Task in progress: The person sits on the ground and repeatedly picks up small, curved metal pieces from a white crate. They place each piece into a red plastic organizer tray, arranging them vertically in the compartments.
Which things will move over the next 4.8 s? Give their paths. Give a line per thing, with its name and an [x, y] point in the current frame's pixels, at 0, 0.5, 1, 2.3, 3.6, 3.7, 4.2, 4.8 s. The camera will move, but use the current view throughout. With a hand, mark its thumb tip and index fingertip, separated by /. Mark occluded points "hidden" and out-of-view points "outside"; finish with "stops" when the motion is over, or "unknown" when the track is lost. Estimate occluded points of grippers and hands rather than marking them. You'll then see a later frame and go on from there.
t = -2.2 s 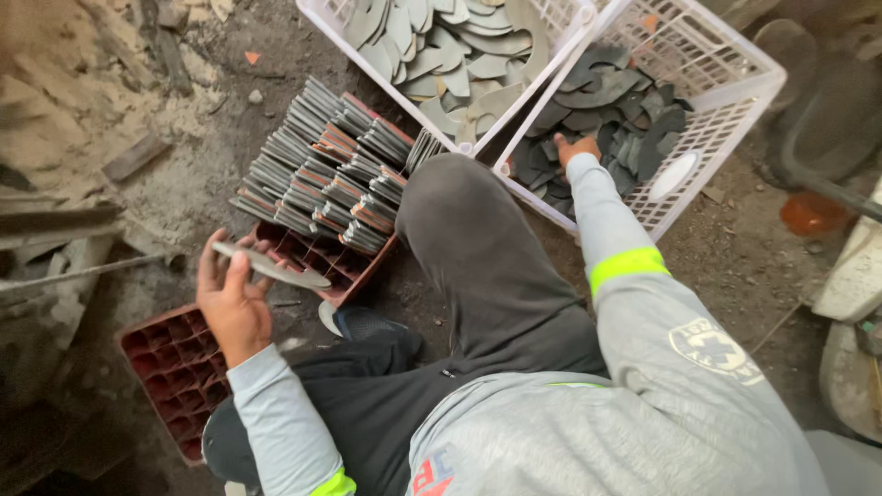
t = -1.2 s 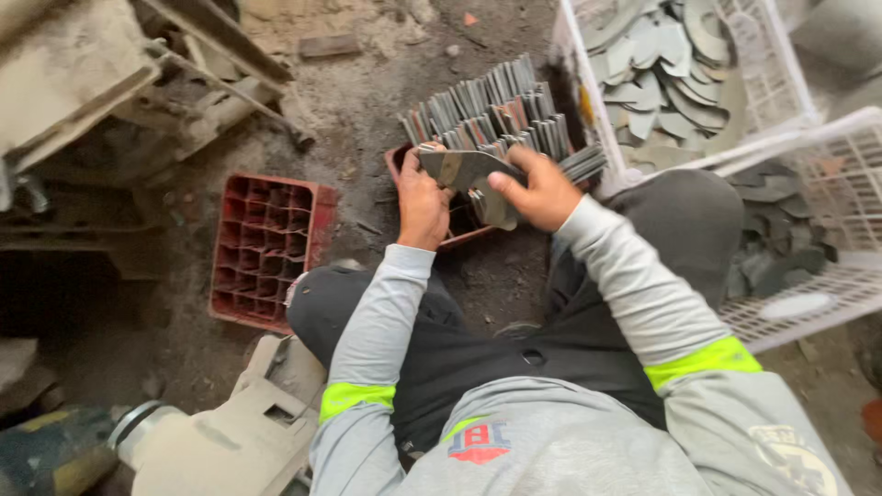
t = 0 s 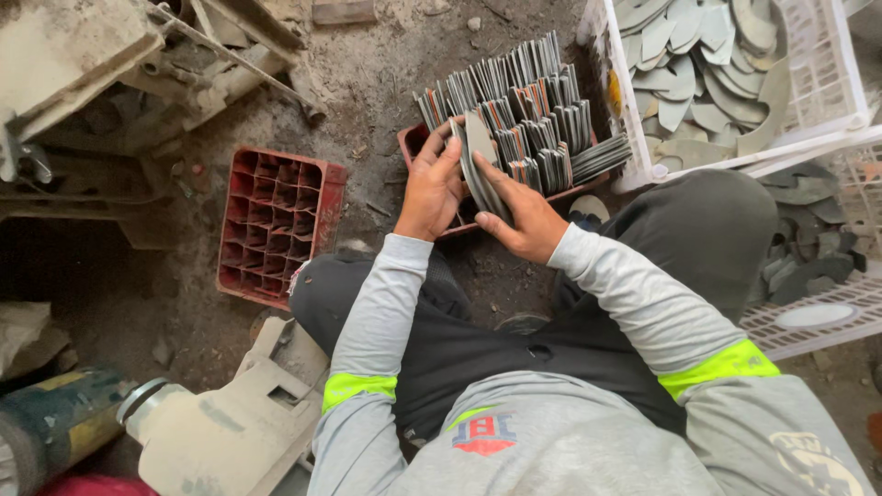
white plastic crate of dark metal pieces: [813, 248] [813, 248] [813, 248] [813, 248] [826, 245] [832, 253] [832, 254] [851, 261]
bunch of curved grey metal plates: [478, 168] [464, 170] [468, 151] [451, 149] hidden hidden hidden hidden
dark curved metal plate: [485, 163] [470, 166] [473, 148] [455, 147] hidden hidden hidden hidden
left hand: [451, 137]/[462, 115] [437, 137]/[451, 117] [447, 135]/[445, 95] [446, 158]/[437, 130] [448, 191]/[420, 183] [444, 195]/[419, 193] [453, 190]/[409, 196] [429, 128]/[429, 128]
right hand: [484, 216]/[480, 156] [481, 230]/[468, 165] [487, 212]/[475, 138] [520, 165]/[515, 137] [682, 287]/[692, 273] [687, 296]/[696, 282] [697, 299]/[704, 283] [758, 272]/[764, 279]

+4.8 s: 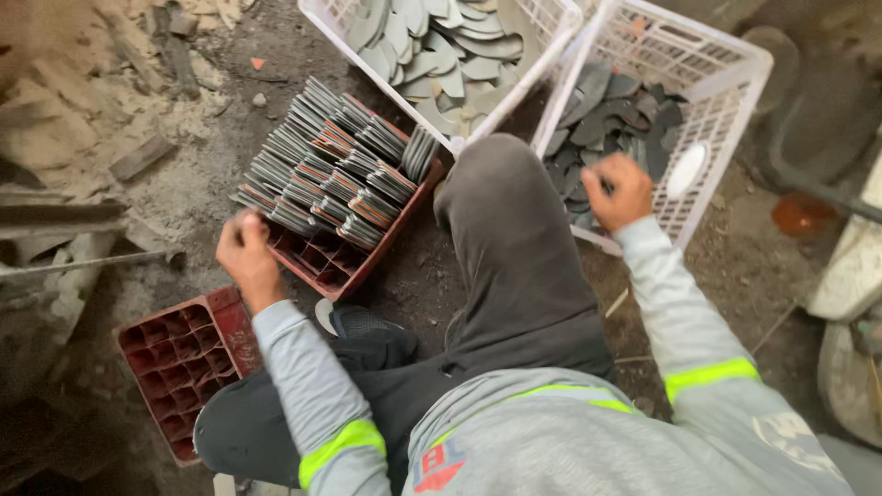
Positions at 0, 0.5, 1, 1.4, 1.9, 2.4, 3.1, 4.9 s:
bunch of curved beige-grey metal plates: hidden hidden [480, 22] [347, 190] [316, 201] [312, 235] [309, 259] [341, 237]
left hand: [257, 221]/[259, 220] [311, 284]/[295, 267] [335, 238]/[321, 216] [302, 204]/[321, 185] [270, 228]/[286, 210] [276, 230]/[283, 200] [260, 246]/[262, 210] [284, 228]/[285, 225]
right hand: [584, 174]/[593, 176] [476, 5]/outside [514, 18]/[519, 16] [387, 201]/[384, 191] [379, 166]/[387, 167] [361, 264]/[318, 248] [371, 261]/[331, 236] [432, 174]/[428, 166]

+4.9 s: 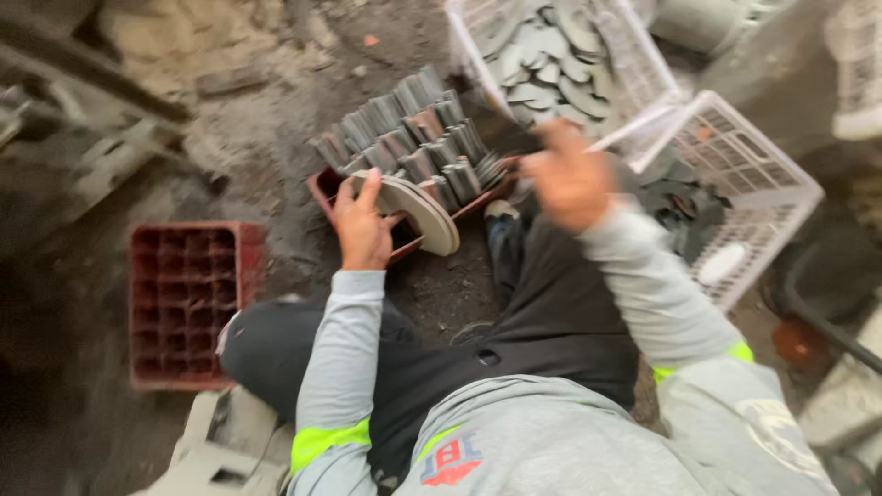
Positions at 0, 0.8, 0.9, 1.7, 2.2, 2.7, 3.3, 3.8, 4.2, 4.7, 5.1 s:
bunch of curved beige-grey metal plates: [416, 204] [337, 184] [336, 178] [321, 178] [317, 150] [364, 168] [380, 169] [388, 179] [415, 167] hidden hidden
left hand: [371, 175]/[370, 174] [344, 178]/[348, 165] [341, 178]/[347, 164] [335, 172]/[352, 159] [347, 164]/[344, 134] [370, 189]/[352, 161] [382, 199]/[366, 172] [385, 206]/[372, 180] [382, 204]/[368, 179] [297, 161]/[302, 152] [323, 230]/[318, 217]
right hand: [536, 171]/[538, 162] [408, 225]/[388, 192] [407, 226]/[387, 190] [407, 230]/[381, 198] [407, 227]/[378, 177] [437, 181]/[426, 141] [427, 193]/[415, 158] [428, 196]/[418, 167] [426, 191]/[421, 141] [644, 97]/[644, 96] [555, 138]/[563, 128]

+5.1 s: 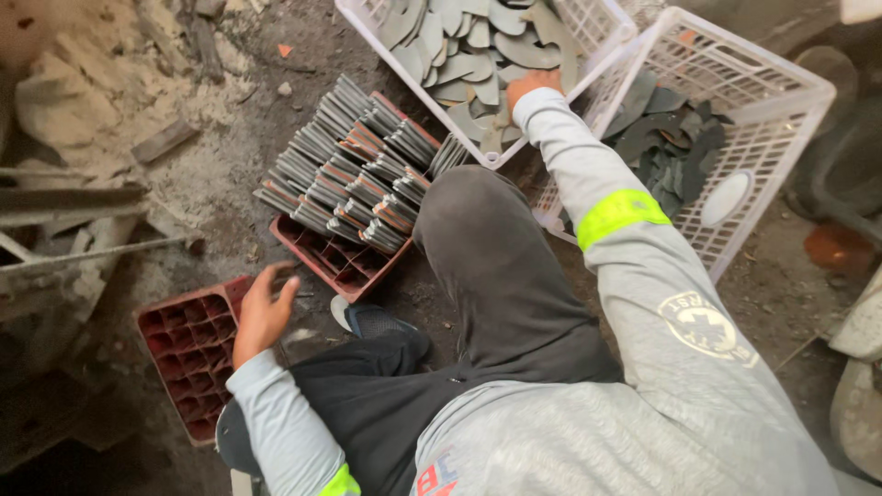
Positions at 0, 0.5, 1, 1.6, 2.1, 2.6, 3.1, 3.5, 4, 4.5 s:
narrow curved beige metal plate: hidden [491, 85] [468, 33] [382, 204] [344, 198] [350, 239] [337, 269] [303, 217] [312, 240] [299, 259]
wide curved grey metal plate: hidden hidden [471, 25] [378, 67] [349, 181] [348, 222] [333, 187] [339, 187] [317, 236] [315, 216]
left hand: [295, 285]/[288, 271] [313, 260]/[301, 239] [372, 214]/[346, 180] [325, 214]/[326, 191] [334, 213]/[328, 188] [305, 255]/[321, 220] [315, 266]/[305, 241] [290, 228]/[288, 213] [273, 229]/[278, 195] [239, 238]/[244, 201]
right hand: [508, 104]/[515, 89] [516, 86]/[516, 61] [490, 35]/[499, 10] [423, 105]/[424, 89] [372, 252]/[353, 227] [375, 218]/[379, 195] [368, 202]/[370, 206] [370, 188]/[379, 178] [350, 268]/[311, 242] [366, 216]/[351, 205]

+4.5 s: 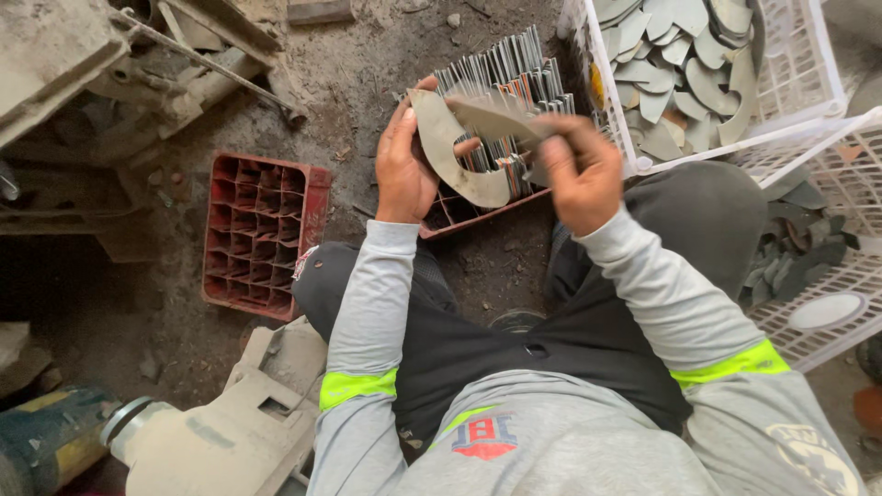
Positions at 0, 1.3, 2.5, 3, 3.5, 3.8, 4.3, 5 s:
narrow curved beige metal plate: [445, 158] [607, 90] hidden hidden hidden hidden hidden hidden
wide curved grey metal plate: [499, 121] outside [867, 13] [611, 64] [473, 148] [511, 133] [472, 154] [446, 163]
curved light grey metal plate: hidden hidden [689, 70] [531, 109] [467, 149] [504, 134] [469, 157] [448, 161]
left hand: [410, 109]/[431, 78] [562, 73]/[566, 64] [675, 71]/[682, 52] [512, 88]/[540, 84] [446, 139]/[481, 118] [455, 145]/[470, 132] [438, 133]/[458, 116] [402, 137]/[418, 104]
right hand: [547, 144]/[539, 127] outside [875, 41]/[864, 26] [615, 120]/[606, 104] [498, 207]/[483, 164] [553, 152]/[523, 136] [508, 196]/[478, 152] [493, 211]/[491, 168]

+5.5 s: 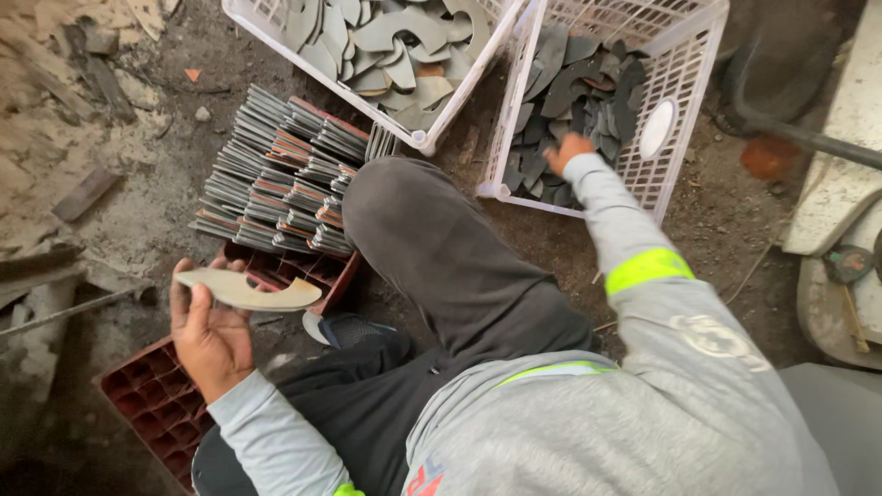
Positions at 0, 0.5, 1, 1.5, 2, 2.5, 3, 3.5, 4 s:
wide curved grey metal plate: [245, 293] [261, 288] [276, 285] [262, 286] [299, 257] [297, 274] [298, 278] [297, 304] [263, 289]
curved light grey metal plate: [245, 289] [261, 284] [275, 282] [262, 283] [297, 255] [295, 276] [296, 280] [295, 306] [261, 291]
dark curved metal plate: hidden hidden hidden hidden [331, 127] [267, 249] [281, 252] [283, 263] [253, 272]
left hand: [198, 287]/[185, 261] [218, 276]/[207, 250] [236, 275]/[226, 249] [219, 279]/[216, 254] [237, 258]/[237, 246] [249, 267]/[246, 249] [246, 271]/[238, 241] [248, 280]/[250, 253] [206, 276]/[211, 256]
right hand: [540, 143]/[561, 139] [529, 158]/[529, 121] [523, 152]/[508, 137] [558, 110]/[565, 101] [336, 141]/[332, 122] [278, 243]/[270, 232] [284, 255]/[265, 243] [295, 259]/[278, 252] [278, 288]/[243, 267]

